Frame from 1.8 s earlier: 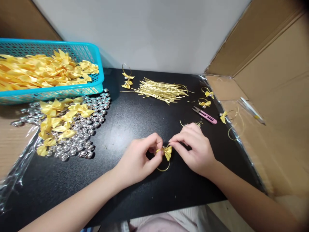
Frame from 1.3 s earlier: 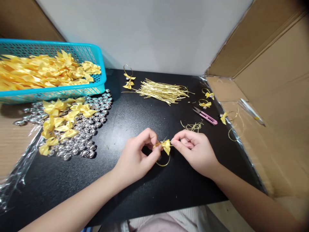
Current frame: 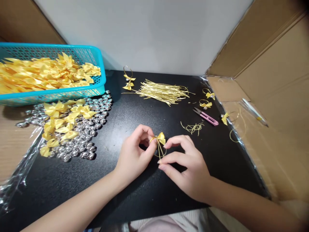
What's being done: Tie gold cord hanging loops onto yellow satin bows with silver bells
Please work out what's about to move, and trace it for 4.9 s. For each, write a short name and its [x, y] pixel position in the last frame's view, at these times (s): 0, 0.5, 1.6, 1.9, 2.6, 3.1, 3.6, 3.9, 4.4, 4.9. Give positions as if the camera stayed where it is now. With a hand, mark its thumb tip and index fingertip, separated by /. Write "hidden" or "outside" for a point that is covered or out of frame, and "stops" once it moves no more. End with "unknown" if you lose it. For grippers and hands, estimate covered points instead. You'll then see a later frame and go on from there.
yellow satin bow with silver bell and gold loop: [159, 139] [157, 136] [167, 150] [166, 147] [164, 144] [163, 142] [162, 141] [161, 139] [163, 140] [164, 139]
thin gold cord with needle: [160, 153] [158, 151] [164, 145] [172, 139] [183, 133] [186, 133] [186, 136] [188, 131] [191, 130] [191, 131]
left hand: [156, 140]/[153, 140] [156, 135]/[146, 133] [165, 148]/[160, 150] [161, 147]/[157, 150] [160, 144]/[155, 147] [160, 142]/[155, 144] [158, 140]/[153, 142] [158, 139]/[151, 141] [159, 141]/[153, 143] [163, 142]/[157, 141]
right hand: [162, 162]/[161, 165] [163, 161]/[161, 166] [165, 144]/[167, 145] [176, 133]/[177, 133] [208, 117]/[211, 116] [222, 111]/[226, 112] [225, 116]/[230, 115] [233, 110]/[240, 107] [237, 106]/[246, 105] [228, 106]/[235, 104]

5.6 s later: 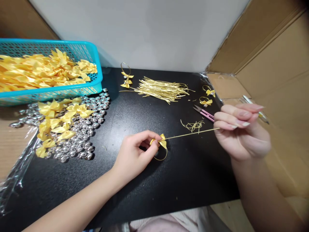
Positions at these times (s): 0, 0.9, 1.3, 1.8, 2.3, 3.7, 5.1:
yellow satin bow with silver bell and gold loop: [161, 141] [160, 135] [161, 136] [166, 142] [166, 144] [165, 143] [168, 144]
thin gold cord with needle: [192, 133] [182, 142] [182, 144] [174, 145] [171, 145] [188, 133] [177, 145]
left hand: [159, 143]/[161, 144] [160, 142]/[162, 136] [165, 142]/[163, 137] [168, 151]/[168, 143] [165, 146]/[167, 142] [162, 142]/[161, 144] [164, 148]/[163, 148]
right hand: [250, 115]/[260, 112] [219, 136]/[223, 135] [201, 122]/[200, 127] [170, 146]/[171, 143] [168, 147]/[166, 147] [224, 104]/[227, 110] [176, 137]/[173, 143]

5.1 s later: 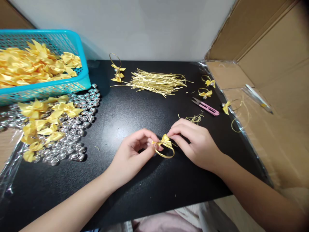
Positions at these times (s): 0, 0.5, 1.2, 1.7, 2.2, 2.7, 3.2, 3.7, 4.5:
yellow satin bow with silver bell and gold loop: [164, 142] [164, 145] [163, 146] [161, 142] [162, 144] [165, 146] [164, 147] [159, 139] [154, 135]
thin gold cord with needle: [174, 142] [175, 147] [174, 149] [177, 142] [171, 144] [170, 144] [171, 144] [175, 129] [170, 132]
left hand: [160, 146]/[158, 146] [160, 144]/[159, 145] [159, 143]/[160, 148] [157, 142]/[156, 142] [157, 142]/[156, 142] [158, 143]/[159, 143] [157, 142]/[156, 145] [156, 138]/[156, 136] [152, 133]/[150, 139]
right hand: [172, 134]/[170, 141] [173, 135]/[168, 143] [175, 133]/[171, 140] [182, 125]/[179, 131] [173, 134]/[172, 141] [172, 135]/[170, 141] [172, 134]/[170, 142] [184, 120]/[185, 123] [177, 119]/[176, 123]

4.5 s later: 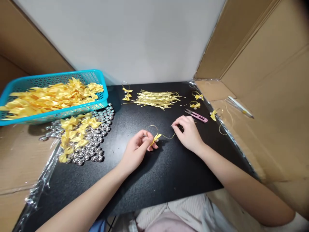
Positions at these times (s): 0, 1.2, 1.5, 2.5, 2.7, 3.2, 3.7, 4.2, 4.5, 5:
yellow satin bow with silver bell and gold loop: [155, 138] [158, 139] [157, 139] [146, 130] [137, 126] [138, 123] [158, 135] [160, 137] [163, 138] [165, 140]
thin gold cord with needle: [168, 137] [163, 136] [161, 135] [154, 148] [151, 144] hidden hidden hidden hidden hidden
left hand: [154, 136]/[153, 141] [156, 142]/[154, 145] [156, 143]/[154, 145] [144, 130]/[144, 131] [135, 126]/[134, 125] [135, 125]/[134, 125] [156, 143]/[155, 137] [158, 143]/[157, 140] [158, 145]/[160, 142] [161, 145]/[162, 143]
right hand: [174, 126]/[173, 129] [163, 140]/[162, 143] [162, 140]/[161, 143] [160, 168]/[167, 169] [161, 162]/[166, 164] [155, 158]/[148, 161] [167, 135]/[150, 145] [160, 145]/[158, 141] [159, 142]/[161, 142] [157, 146]/[162, 145]

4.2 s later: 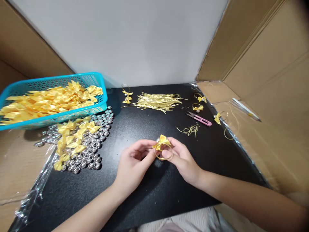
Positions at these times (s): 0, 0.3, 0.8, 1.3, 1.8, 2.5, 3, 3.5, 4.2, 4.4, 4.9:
yellow satin bow with silver bell and gold loop: [161, 143] [164, 144] [167, 147] [163, 146] [161, 148] [159, 147] [149, 140] [148, 137] [151, 138] [151, 138] [153, 141]
thin gold cord with needle: hidden hidden hidden hidden hidden hidden [159, 147] [166, 139] [169, 135] [171, 129] [163, 146]
left hand: [159, 150]/[158, 147] [160, 152]/[161, 148] [162, 152]/[164, 150] [161, 152]/[159, 150] [164, 156]/[159, 151] [161, 152]/[155, 149] [149, 141]/[147, 140] [148, 137]/[146, 139] [150, 139]/[148, 139] [150, 141]/[148, 140] [151, 144]/[152, 144]
right hand: [162, 152]/[160, 147] [161, 149]/[162, 149] [158, 153]/[164, 151] [157, 154]/[164, 152] [158, 152]/[165, 153] [162, 157]/[162, 147] [172, 154]/[168, 155] [196, 146]/[198, 141] [196, 135]/[198, 130] [201, 123]/[200, 121] [164, 156]/[163, 153]

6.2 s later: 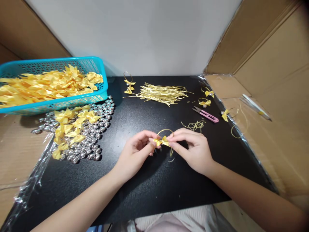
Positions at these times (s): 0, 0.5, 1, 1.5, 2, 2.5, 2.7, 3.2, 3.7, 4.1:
yellow satin bow with silver bell and gold loop: [162, 142] [165, 146] [168, 151] [166, 144] [166, 145] [163, 135] [165, 136] [168, 137] stops
thin gold cord with needle: [171, 153] [171, 162] [172, 159] stops
left hand: [159, 142]/[160, 141] [164, 146]/[167, 146] [168, 150]/[165, 148] [166, 146]/[164, 143] [167, 147]/[163, 148] [163, 140]/[157, 134] [166, 142]/[161, 139] [165, 141]/[163, 140] [166, 141]/[167, 141] [166, 140]/[166, 142]
right hand: [169, 142]/[167, 146] [170, 150]/[165, 154] [171, 149]/[165, 153] [170, 150]/[165, 153] [170, 152]/[166, 155] [160, 152]/[164, 146] [162, 149]/[173, 143] [162, 147]/[177, 143] [162, 148]/[172, 138] [162, 149]/[170, 138]

